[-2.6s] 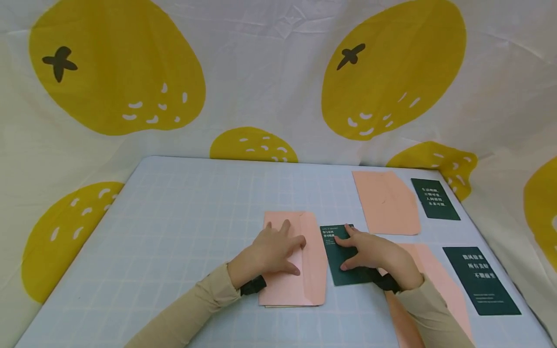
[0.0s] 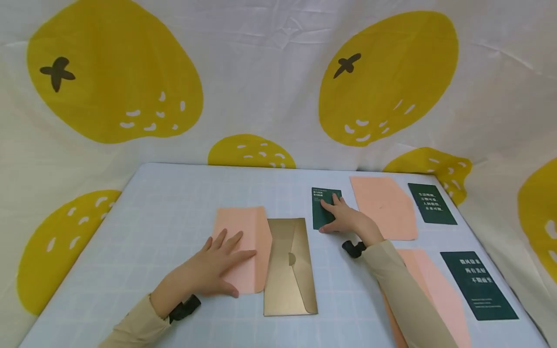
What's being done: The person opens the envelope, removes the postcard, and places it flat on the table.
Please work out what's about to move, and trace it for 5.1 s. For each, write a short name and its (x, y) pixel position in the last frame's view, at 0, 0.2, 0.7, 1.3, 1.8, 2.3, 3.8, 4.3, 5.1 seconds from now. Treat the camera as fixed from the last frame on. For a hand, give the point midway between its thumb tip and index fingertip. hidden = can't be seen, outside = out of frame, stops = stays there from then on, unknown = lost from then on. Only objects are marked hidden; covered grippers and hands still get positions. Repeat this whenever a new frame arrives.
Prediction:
pink envelope: (239, 249) (232, 245) (224, 240) (216, 230) (195, 218) (173, 207) (158, 201) stops
dark green postcard: (329, 209) (327, 204) (321, 197) (307, 190) (284, 192) (261, 193) (213, 204) (210, 202) (209, 201)
left hand: (243, 276) (235, 271) (240, 264) (237, 255) (215, 239) (190, 224) (172, 220) (171, 218) (170, 212)
right hand: (320, 216) (318, 211) (313, 202) (297, 196) unknown

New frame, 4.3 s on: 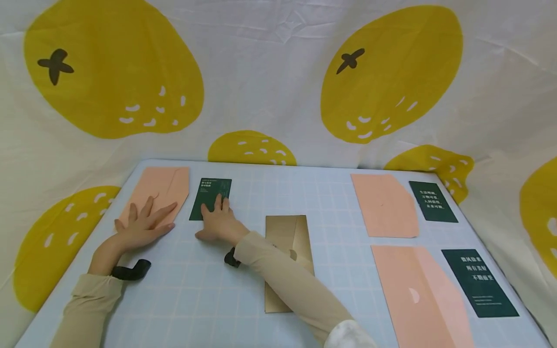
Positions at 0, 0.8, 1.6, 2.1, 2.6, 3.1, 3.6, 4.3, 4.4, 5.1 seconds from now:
left hand: (171, 215) (170, 209) (236, 224) (279, 253) (292, 271) unknown
right hand: (195, 220) (192, 215) (281, 207) (314, 236) (297, 274) (296, 275) (299, 272) (318, 258) (320, 258) (318, 264)

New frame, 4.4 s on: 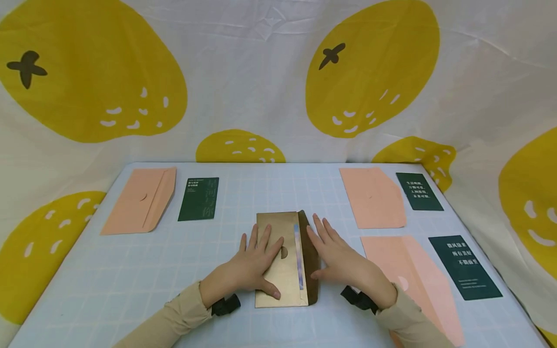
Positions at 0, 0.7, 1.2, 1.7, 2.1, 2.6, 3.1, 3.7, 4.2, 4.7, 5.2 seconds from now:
gold envelope: (284, 258) (285, 258) (285, 258) (284, 258) (284, 261) (283, 269) (283, 279) stops
right hand: (310, 253) (309, 259) (309, 258) (308, 259) (308, 262) (306, 271) (305, 281) (302, 281) (300, 280) (301, 279) (298, 286)

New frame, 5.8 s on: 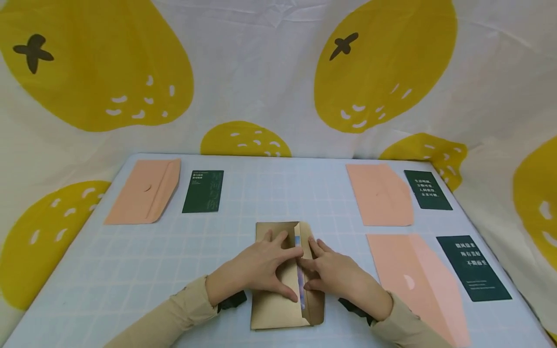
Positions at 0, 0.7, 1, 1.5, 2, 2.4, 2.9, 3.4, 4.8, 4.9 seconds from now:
left hand: (301, 278) (303, 285) (302, 277) (305, 279) (313, 264) (311, 260) (311, 265) (307, 265) (307, 276) (307, 276)
right hand: (300, 277) (304, 275) (303, 273) (304, 274) (303, 272) (297, 284) (298, 283) (301, 275) (308, 245) (308, 245)

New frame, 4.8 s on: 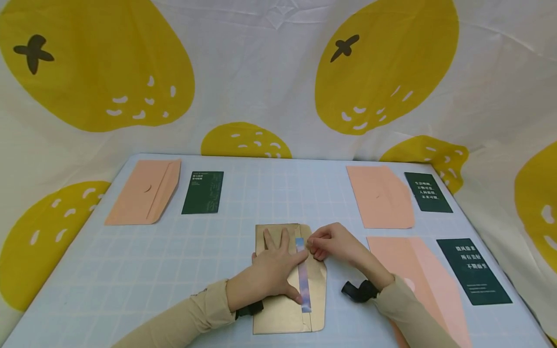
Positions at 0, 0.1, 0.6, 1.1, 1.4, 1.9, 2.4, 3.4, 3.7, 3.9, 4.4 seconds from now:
kitten postcard: (303, 275) (303, 274) (303, 274) (304, 274) (307, 272) (312, 270) (321, 268) (346, 267) stops
left hand: (306, 278) (306, 278) (305, 280) (304, 280) (306, 278) (305, 281) (300, 283) (297, 285) (299, 282) (300, 281) (297, 290)
right hand: (308, 247) (308, 247) (303, 252) (310, 253) (318, 251) (328, 250) (342, 249) (358, 241) (364, 241) (363, 233) (348, 267)

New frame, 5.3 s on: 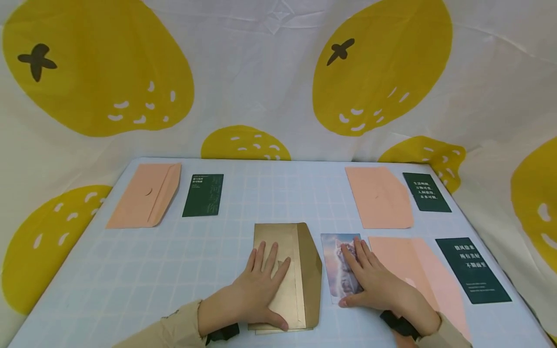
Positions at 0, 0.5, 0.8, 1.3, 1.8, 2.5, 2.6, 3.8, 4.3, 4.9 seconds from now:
gold envelope: hidden hidden (281, 271) (280, 271) (279, 265) (277, 257) (277, 256) (273, 220) (271, 206) (269, 192)
kitten postcard: (347, 265) (347, 266) (347, 266) (347, 266) (346, 264) (342, 249) (341, 247) (328, 216) (324, 205) (320, 196)
right hand: (341, 276) (341, 276) (340, 276) (340, 277) (344, 281) (337, 263) (336, 261) (322, 228) (317, 217) (314, 206)

